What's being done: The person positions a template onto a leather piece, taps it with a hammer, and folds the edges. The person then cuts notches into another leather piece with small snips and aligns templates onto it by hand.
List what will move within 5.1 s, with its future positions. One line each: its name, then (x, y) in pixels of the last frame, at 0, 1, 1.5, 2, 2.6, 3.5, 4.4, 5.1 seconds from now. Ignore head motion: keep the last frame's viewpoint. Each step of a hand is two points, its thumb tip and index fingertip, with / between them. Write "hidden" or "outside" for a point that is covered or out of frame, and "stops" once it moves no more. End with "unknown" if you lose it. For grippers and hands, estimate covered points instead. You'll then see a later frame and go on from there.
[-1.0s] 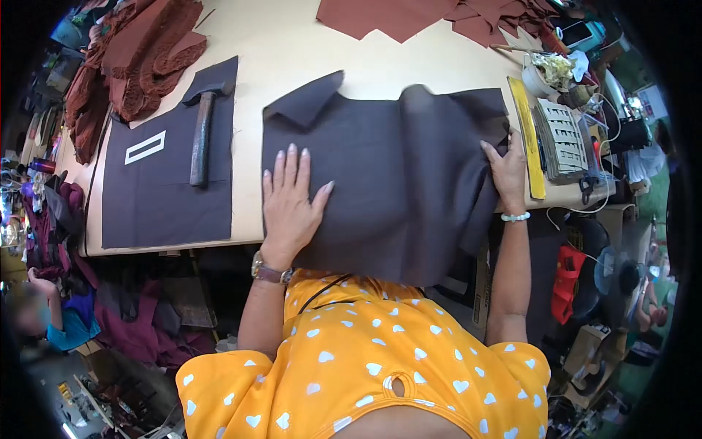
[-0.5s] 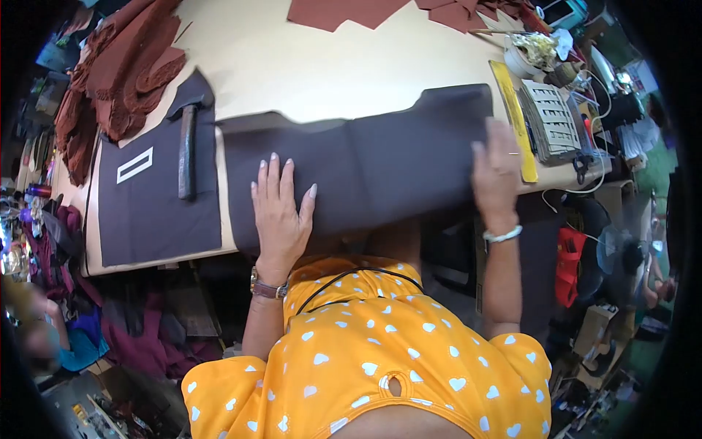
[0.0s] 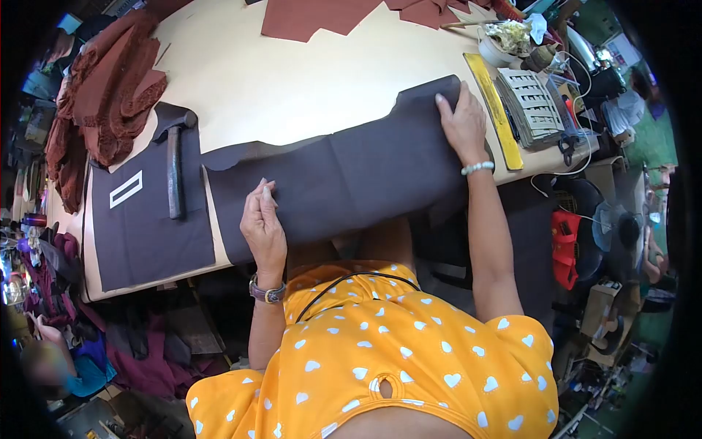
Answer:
long yellow template strip: (495, 109) (495, 109) (494, 101) (394, 88) (343, 165) (336, 158) stops
left hand: (267, 191)/(274, 190) (283, 190)/(278, 183) (267, 191)/(272, 204) (254, 198)/(251, 184) (280, 212)/(256, 190) (277, 211)/(254, 189) (277, 211)/(259, 188) unknown
right hand: (438, 100)/(459, 86) (437, 184)/(455, 157) (509, 147)/(525, 144) (505, 121)/(507, 103) (441, 145)/(447, 129) (439, 144)/(442, 126) (432, 147)/(438, 127) (425, 147)/(425, 136)

